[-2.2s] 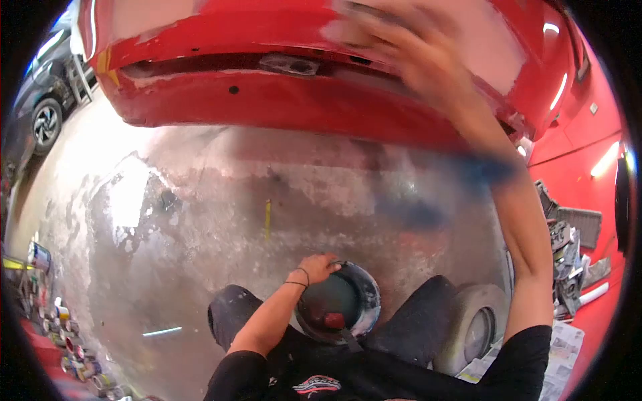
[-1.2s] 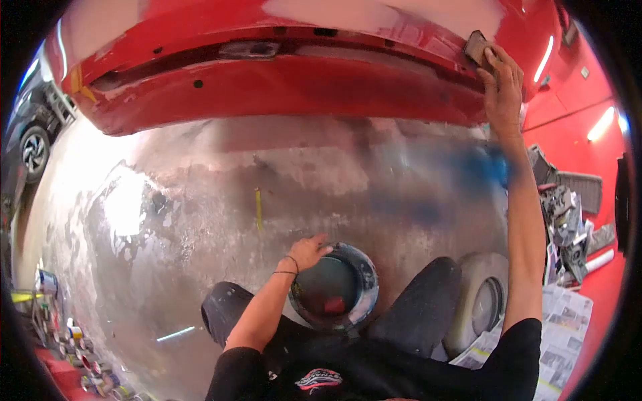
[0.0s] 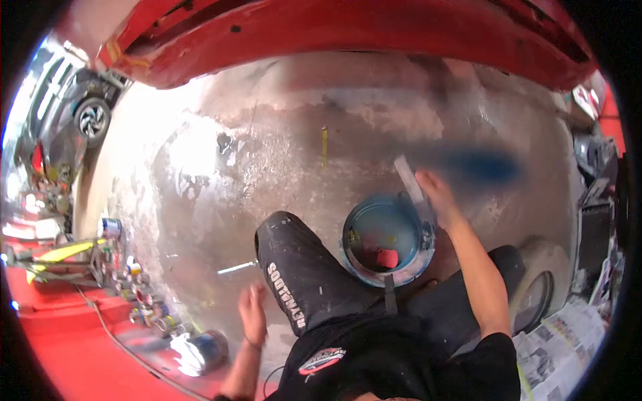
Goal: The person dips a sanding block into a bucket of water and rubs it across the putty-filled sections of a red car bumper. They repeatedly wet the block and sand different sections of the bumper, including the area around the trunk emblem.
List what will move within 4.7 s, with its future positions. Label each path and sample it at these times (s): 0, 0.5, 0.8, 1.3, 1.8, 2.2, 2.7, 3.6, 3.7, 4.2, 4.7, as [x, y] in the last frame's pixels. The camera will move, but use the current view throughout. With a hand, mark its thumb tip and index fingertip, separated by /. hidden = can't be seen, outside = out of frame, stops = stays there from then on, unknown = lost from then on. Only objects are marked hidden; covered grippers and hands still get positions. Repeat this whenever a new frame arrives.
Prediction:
sanding block wrapped in sandpaper: [413, 188] [401, 182] [402, 178] [402, 180] [399, 182] [399, 182] [401, 175] [396, 185] [396, 188] [408, 177] [372, 200]
left hand: [255, 288]/[263, 286] [300, 346]/[300, 344] [278, 375]/[285, 377] [320, 341]/[331, 332] outside outside outside/[479, 388] outside outside [392, 240]/[389, 247] [360, 176]/[385, 169]
right hand: [418, 173]/[411, 171] [404, 175]/[400, 170] [409, 171]/[403, 168] [408, 174]/[403, 169] [406, 177]/[402, 170] [403, 178]/[401, 169] [407, 172]/[406, 166] [398, 181]/[393, 173] [398, 182]/[393, 172] [418, 162]/[402, 162] [396, 187]/[369, 182]

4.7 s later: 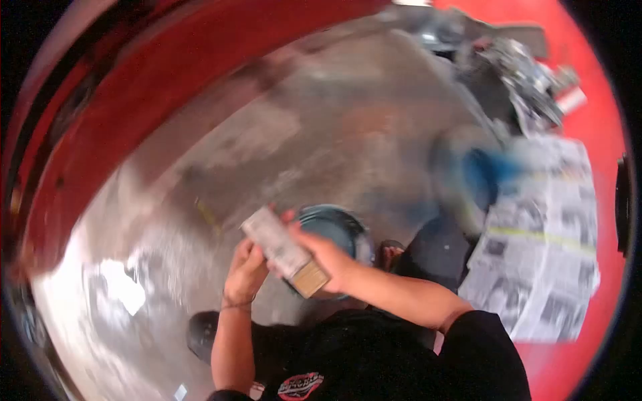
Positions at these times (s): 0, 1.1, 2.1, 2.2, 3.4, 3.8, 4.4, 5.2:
sanding block wrapped in sandpaper: [285, 252] [249, 227] [255, 250] [247, 250] hidden hidden hidden hidden
left hand: [257, 247]/[273, 213] [234, 207]/[246, 199] [264, 253]/[259, 236] [262, 259]/[253, 230] unknown
right hand: [295, 222]/[268, 235] [269, 299]/[279, 292] [174, 263]/[200, 265] unknown

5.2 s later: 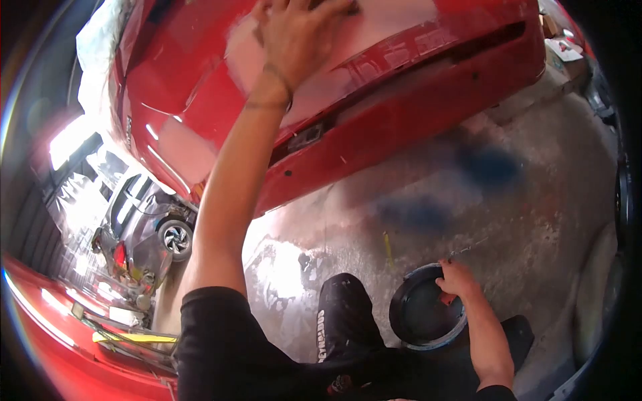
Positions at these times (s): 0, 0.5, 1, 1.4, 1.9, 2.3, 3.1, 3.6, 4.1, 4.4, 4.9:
sanding block wrapped in sandpaper: [321, 10] [329, 7] [324, 16] outside [339, 3] [329, 25] [310, 70] [273, 104] [266, 82] [260, 93] [253, 60]
left hand: [333, 15]/outside [337, 15]/outside [332, 25]/[351, 7] [325, 11]/outside [350, 12]/outside [417, 6]/outside [323, 81]/[333, 65] [283, 116]/[293, 98] [280, 90]/[288, 75] [270, 101]/[280, 82] [258, 67]/[269, 48]

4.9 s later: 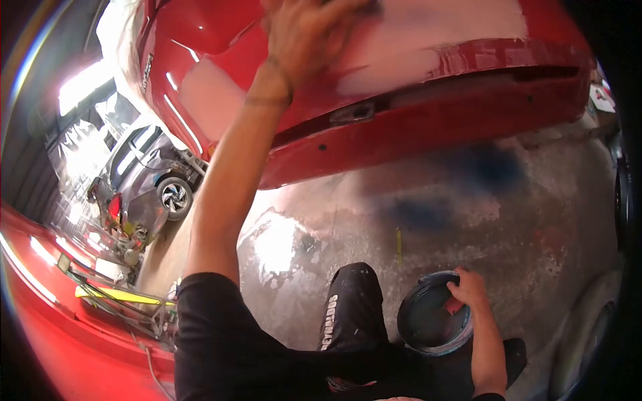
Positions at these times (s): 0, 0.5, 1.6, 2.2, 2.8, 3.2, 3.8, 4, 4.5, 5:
sanding block wrapped in sandpaper: [341, 10] outside [441, 1] [496, 1] outside [515, 6] [506, 22] [463, 35] [412, 45] [500, 31]
left hand: [343, 20]/[365, 3] [389, 7]/outside [449, 23]/[474, 17] [502, 20]/[526, 18] [539, 22]/[551, 21] [541, 26]/[554, 26] [526, 43]/[542, 38] [465, 53]/[486, 44] [419, 72]/[445, 56] [525, 53]/[538, 46]

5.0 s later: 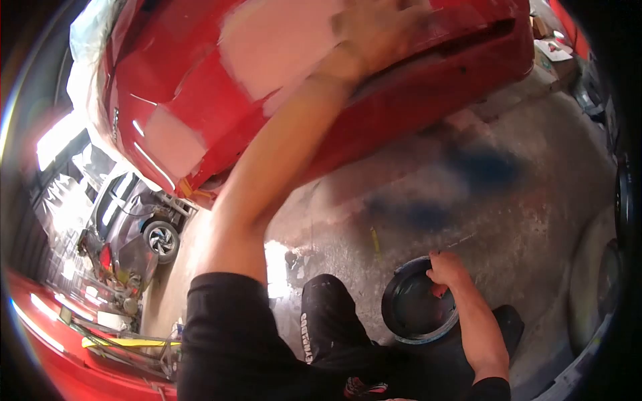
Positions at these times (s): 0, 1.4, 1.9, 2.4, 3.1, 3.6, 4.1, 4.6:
sanding block wrapped in sandpaper: [386, 15] outside hidden hidden [427, 226] [432, 241] [452, 234] [462, 282]
left hand: [416, 25]/[429, 12] outside outside outside [415, 204]/[428, 188] [418, 218]/[432, 210] [423, 282]/[427, 285] [423, 272]/[418, 278]
right hand: [430, 273]/[435, 259] [431, 270]/[432, 262] [431, 272]/[435, 260] [431, 274]/[433, 254] [456, 220]/[429, 222] [453, 227]/[428, 227] [466, 223]/[450, 221] [468, 272]/[466, 273]

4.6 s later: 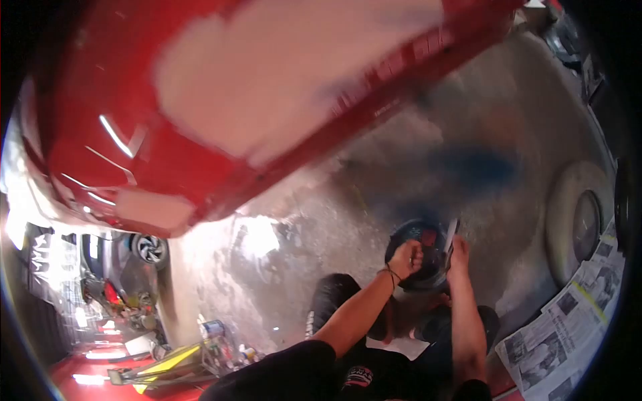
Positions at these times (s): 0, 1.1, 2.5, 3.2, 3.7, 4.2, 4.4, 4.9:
sanding block wrapped in sandpaper: [450, 244] [260, 29] outside outside outside [249, 29] [230, 47] [282, 27]
right hand: [455, 236]/[453, 234] [263, 7]/[322, 2] outside outside outside outside outside outside/[334, 7]

